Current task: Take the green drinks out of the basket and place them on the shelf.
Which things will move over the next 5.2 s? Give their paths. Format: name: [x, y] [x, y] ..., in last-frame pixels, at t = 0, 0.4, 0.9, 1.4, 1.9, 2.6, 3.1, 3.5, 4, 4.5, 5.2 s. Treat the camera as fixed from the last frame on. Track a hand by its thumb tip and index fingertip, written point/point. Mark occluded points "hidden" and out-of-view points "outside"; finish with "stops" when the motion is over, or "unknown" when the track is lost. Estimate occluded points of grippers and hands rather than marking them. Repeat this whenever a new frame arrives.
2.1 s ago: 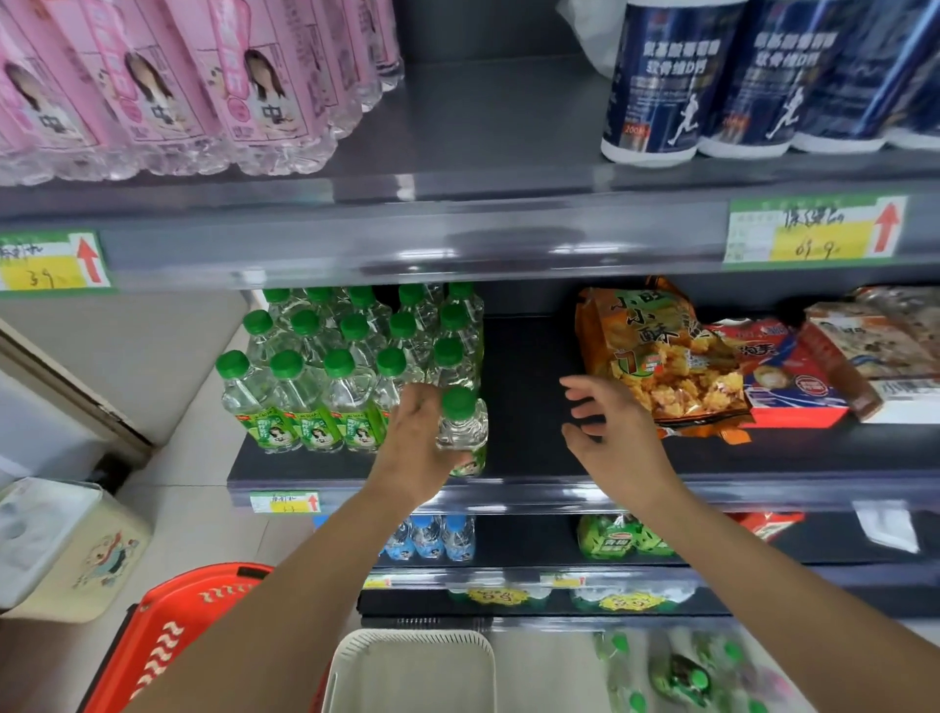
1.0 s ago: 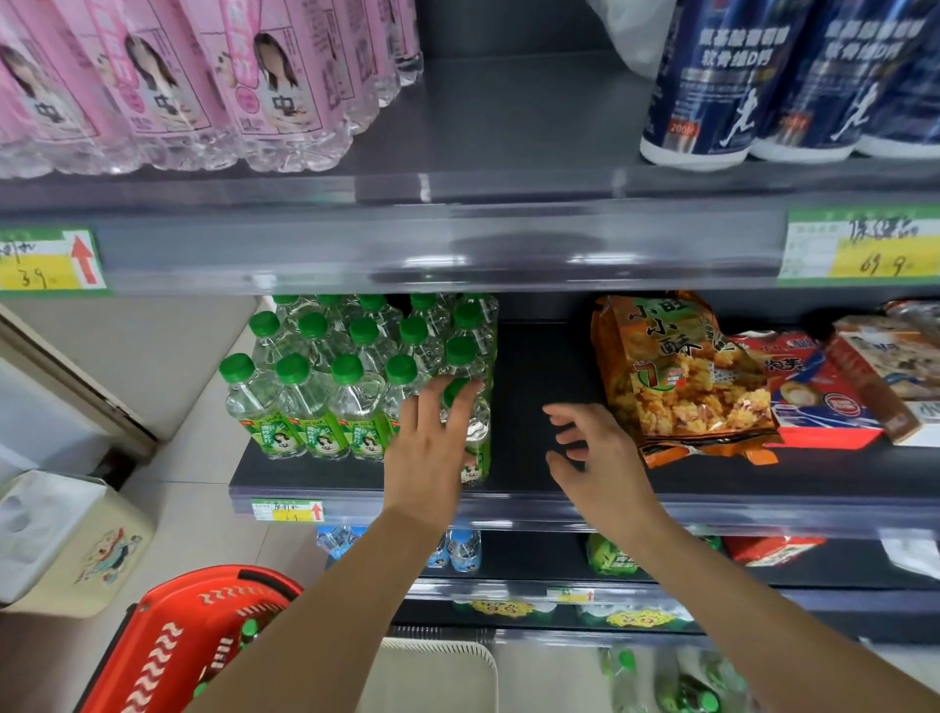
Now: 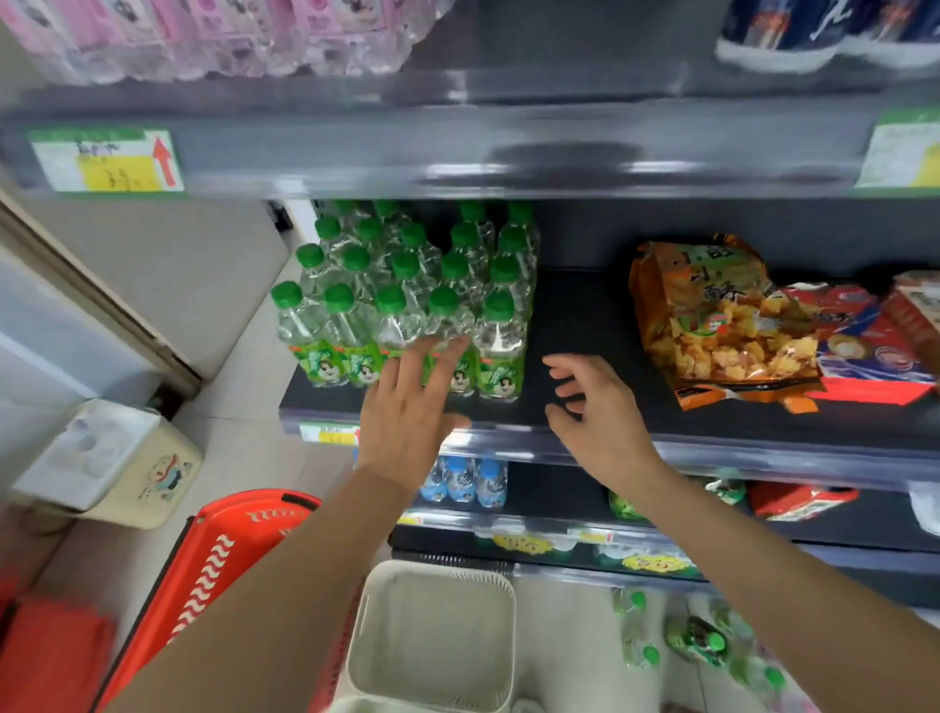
small clear bottle with green cap and label: hidden outside outside outside outside outside outside outside outside outside [389, 704]
left hand: [462, 425]/[453, 340] [238, 605]/[232, 575] outside outside outside outside outside outside outside outside outside/[379, 677]
right hand: [549, 405]/[541, 360] [405, 516]/[387, 468] outside outside outside outside outside/[416, 706] outside/[390, 679] outside/[396, 680] outside/[381, 686] [390, 672]/[395, 655]

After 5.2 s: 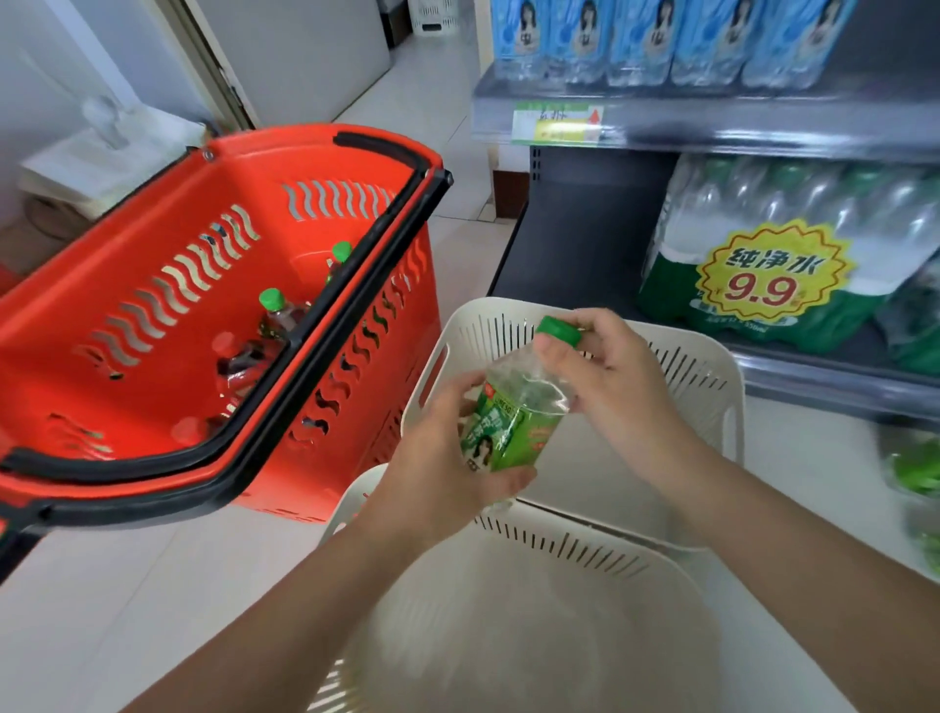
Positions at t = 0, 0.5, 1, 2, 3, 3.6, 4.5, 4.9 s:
small clear bottle with green cap and label: [517, 409] [515, 304] hidden hidden hidden hidden hidden hidden
left hand: [535, 482]/[493, 373] [535, 383]/[485, 311] unknown
right hand: [530, 332]/[539, 316] [529, 225]/[555, 187] unknown

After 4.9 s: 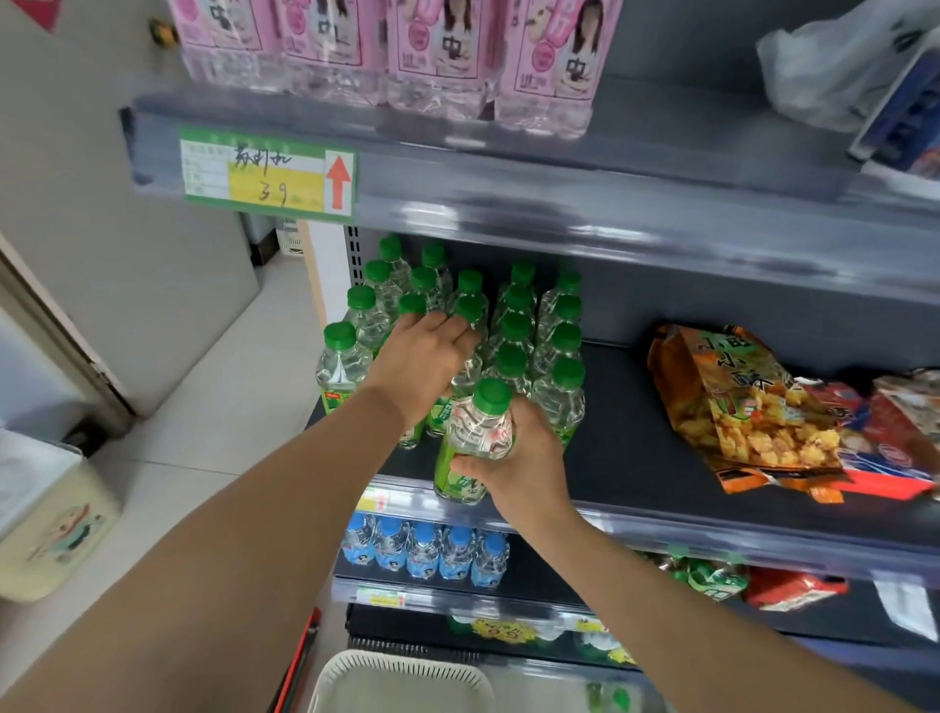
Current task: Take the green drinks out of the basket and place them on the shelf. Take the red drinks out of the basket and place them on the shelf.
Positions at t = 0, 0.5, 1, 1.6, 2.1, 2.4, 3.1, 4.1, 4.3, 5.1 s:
small clear bottle with green cap and label: [473, 441] [477, 434] [452, 423] [448, 422] [451, 411] [448, 398] stops
small clear bottle with green cap and label: [452, 390] [454, 381] [465, 341] [465, 341] [465, 341] [465, 341] [465, 341] hidden hidden hidden
left hand: [427, 409]/[459, 348] [420, 381]/[460, 339] [438, 431]/[461, 360] [430, 439]/[448, 354] [431, 430]/[444, 346] [433, 426]/[445, 343] [322, 541]/[324, 462] outside outside outside
right hand: [445, 464]/[480, 398] [454, 453]/[484, 393] [432, 432]/[468, 376] [489, 446]/[497, 386] [503, 433]/[517, 360] [495, 412]/[498, 342] [479, 475]/[474, 408] outside/[165, 708] outside outside

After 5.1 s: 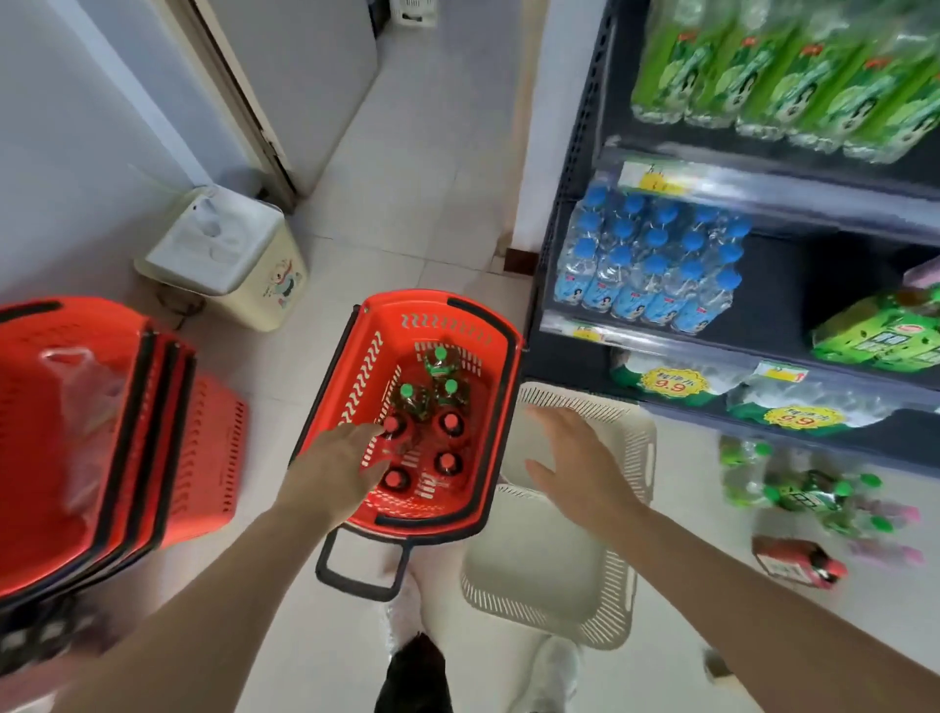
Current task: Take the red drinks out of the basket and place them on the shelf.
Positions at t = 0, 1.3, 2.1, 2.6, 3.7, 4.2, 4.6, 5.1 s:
red-labelled herbal tea bottle: [397, 479] [399, 486] [354, 487] [390, 509] outside outside outside outside
red-labelled herbal tea bottle: [448, 465] [434, 469] [436, 483] [562, 521] outside outside outside outside
left hand: [391, 453]/[385, 412] [394, 492]/[401, 472] [324, 490]/[318, 485] [405, 488]/[389, 480] outside outside outside outside
right hand: [526, 453]/[523, 401] [443, 471]/[439, 463] [463, 474]/[465, 469] [596, 497]/[608, 495] outside outside outside outside

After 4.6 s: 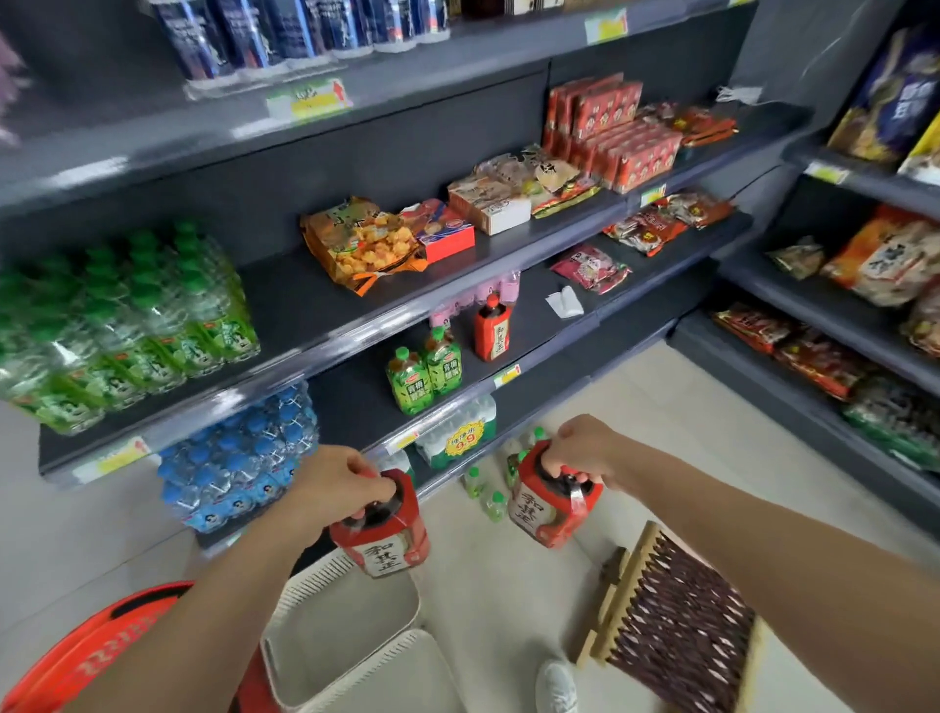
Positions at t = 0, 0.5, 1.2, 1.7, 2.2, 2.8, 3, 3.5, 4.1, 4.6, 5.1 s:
red-labelled herbal tea bottle: [382, 529] [462, 435] [444, 351] [465, 361] [481, 359] [506, 333] [511, 341] [517, 353] [526, 346] [537, 348] [509, 342]
red-labelled herbal tea bottle: [552, 495] [593, 404] [532, 343] [516, 344] [529, 324] [520, 318] [521, 318] [523, 317] [525, 309] stops
left hand: [387, 489]/[382, 484] [461, 411]/[458, 408] [449, 346]/[444, 340] [466, 357]/[461, 352] [482, 357]/[475, 353] [506, 334]/[504, 324] [510, 341]/[510, 330] [515, 338]/[518, 334] [524, 320]/[525, 318] [546, 317]/[542, 312] [510, 360]/[488, 344]
right hand: [558, 472]/[559, 466] [587, 387]/[595, 382] [539, 325]/[540, 323] [533, 329]/[525, 325] [546, 313]/[539, 307] [538, 306]/[521, 297] [544, 324]/[524, 307] [532, 307]/[516, 289] [539, 340]/[521, 302] [532, 366]/[526, 330] [509, 356]/[508, 325]

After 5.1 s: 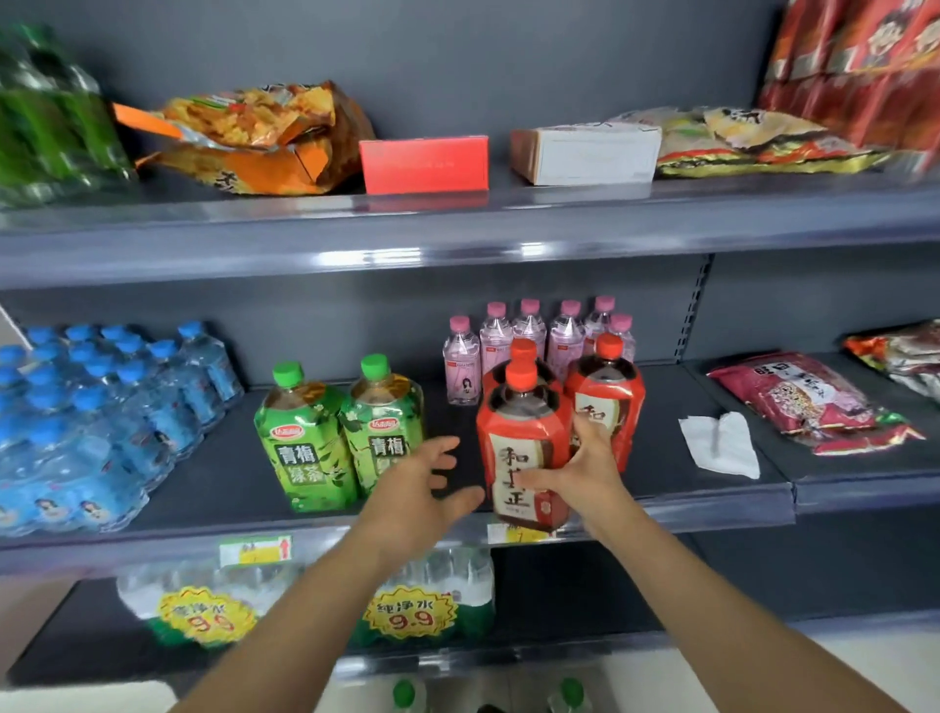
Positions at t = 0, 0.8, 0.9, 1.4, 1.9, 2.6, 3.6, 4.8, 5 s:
red-labelled herbal tea bottle: [524, 453] [509, 426] [510, 424] [510, 424] [507, 422] [518, 433] [518, 433] hidden hidden
red-labelled herbal tea bottle: [605, 403] [605, 403] [605, 403] [605, 403] [605, 403] [596, 419] [579, 421] hidden hidden
left hand: [482, 488]/[458, 430] [496, 434]/[478, 413] [501, 441]/[475, 409] [500, 419]/[485, 361] [495, 451]/[469, 388] [511, 426]/[519, 331] [517, 428]/[520, 332] outside outside
right hand: [507, 482]/[539, 416] [508, 455]/[528, 400] [502, 461]/[526, 407] [491, 474]/[524, 404] [509, 505]/[542, 438] [603, 424]/[596, 333] [608, 418]/[565, 361] outside outside

